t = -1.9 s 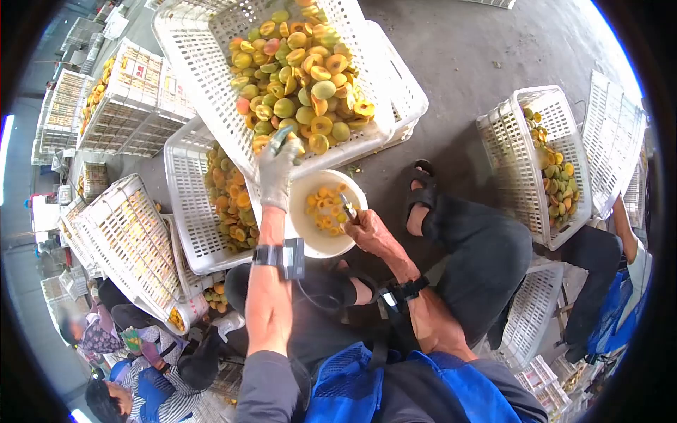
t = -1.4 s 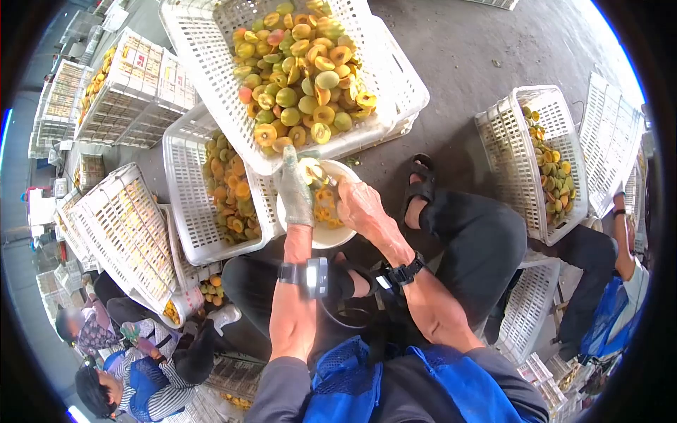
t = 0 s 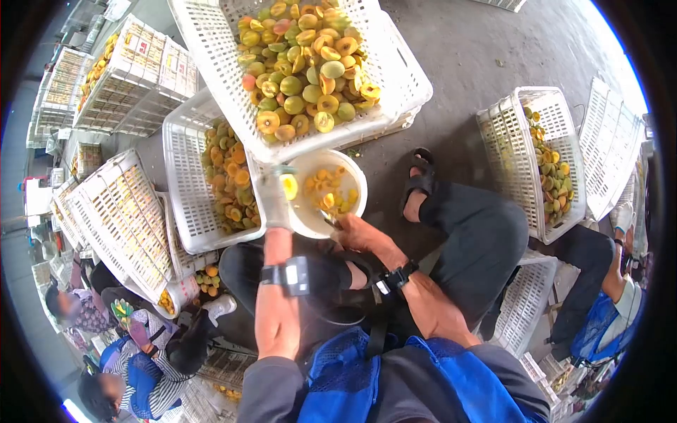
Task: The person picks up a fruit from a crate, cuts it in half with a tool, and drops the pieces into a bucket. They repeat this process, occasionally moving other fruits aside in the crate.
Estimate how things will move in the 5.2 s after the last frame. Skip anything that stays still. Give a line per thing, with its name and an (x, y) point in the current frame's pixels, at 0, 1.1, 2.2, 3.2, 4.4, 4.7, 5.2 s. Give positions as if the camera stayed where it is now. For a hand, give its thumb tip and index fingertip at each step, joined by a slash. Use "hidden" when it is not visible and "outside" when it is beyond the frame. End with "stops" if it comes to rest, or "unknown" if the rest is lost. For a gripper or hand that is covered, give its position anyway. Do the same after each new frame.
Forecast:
metal pitting knife: (330, 219) (369, 157) (330, 216) (339, 203) (356, 161) (375, 163) (356, 185)
yellow-green peach half: (324, 122) (347, 182) (319, 205) hidden hidden hidden hidden
yellow-orange peach half: (268, 122) (268, 122) (268, 122) hidden (320, 148) (346, 165) (334, 194)
left hand: (271, 162)/(284, 168) (343, 182)/(341, 166) (298, 179)/(314, 187) (273, 136)/(260, 125) (320, 158)/(316, 138) (337, 183)/(329, 169) (307, 173)/(327, 176)
right hand: (333, 237)/(334, 242) (357, 164)/(353, 180) (339, 227)/(343, 223) (344, 215)/(342, 220) (350, 173)/(347, 175) (365, 176)/(356, 185) (349, 199)/(351, 200)

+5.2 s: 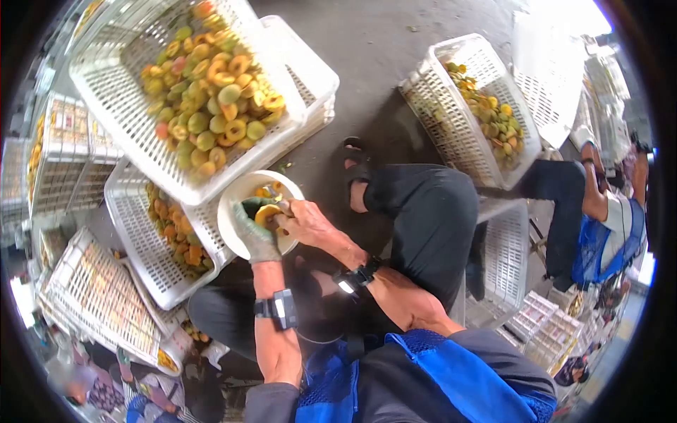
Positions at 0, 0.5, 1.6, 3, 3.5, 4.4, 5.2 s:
metal pitting knife: (281, 201) (277, 221) (269, 239) (279, 211) (264, 186) (270, 241) (264, 250)
yellow-orange peach half: (267, 216) (263, 226) (257, 228) hidden hidden hidden hidden
orange-tinged peach half: (207, 168) (207, 168) (207, 168) hidden hidden (260, 231) (256, 236)
left hand: (235, 203)/(254, 200) (232, 215)/(253, 210) (238, 206)/(257, 215) (212, 168)/(204, 160) (251, 218)/(246, 199) (228, 219)/(242, 214) (241, 211)/(256, 219)
right hand: (278, 217)/(283, 217) (281, 229)/(288, 226) (271, 252)/(280, 254) (279, 229)/(287, 235) (253, 204)/(259, 210) (280, 245)/(284, 239) (269, 263)/(273, 262)

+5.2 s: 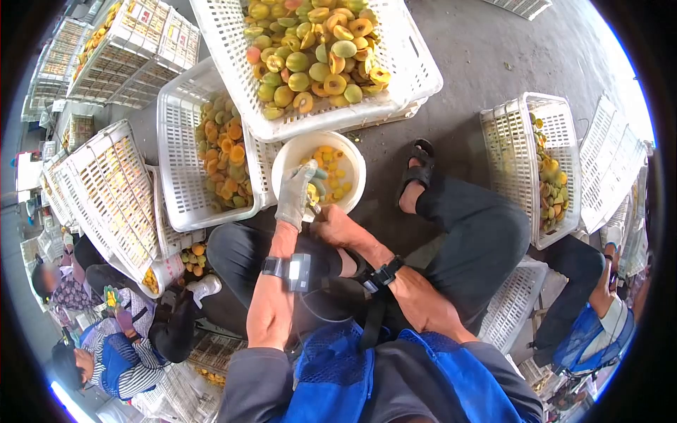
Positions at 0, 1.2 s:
metal pitting knife: (315, 210) (345, 186)
left hand: (312, 163)/(322, 177) (294, 91)/(279, 79)
right hand: (315, 225)/(319, 225) (340, 205)/(342, 215)

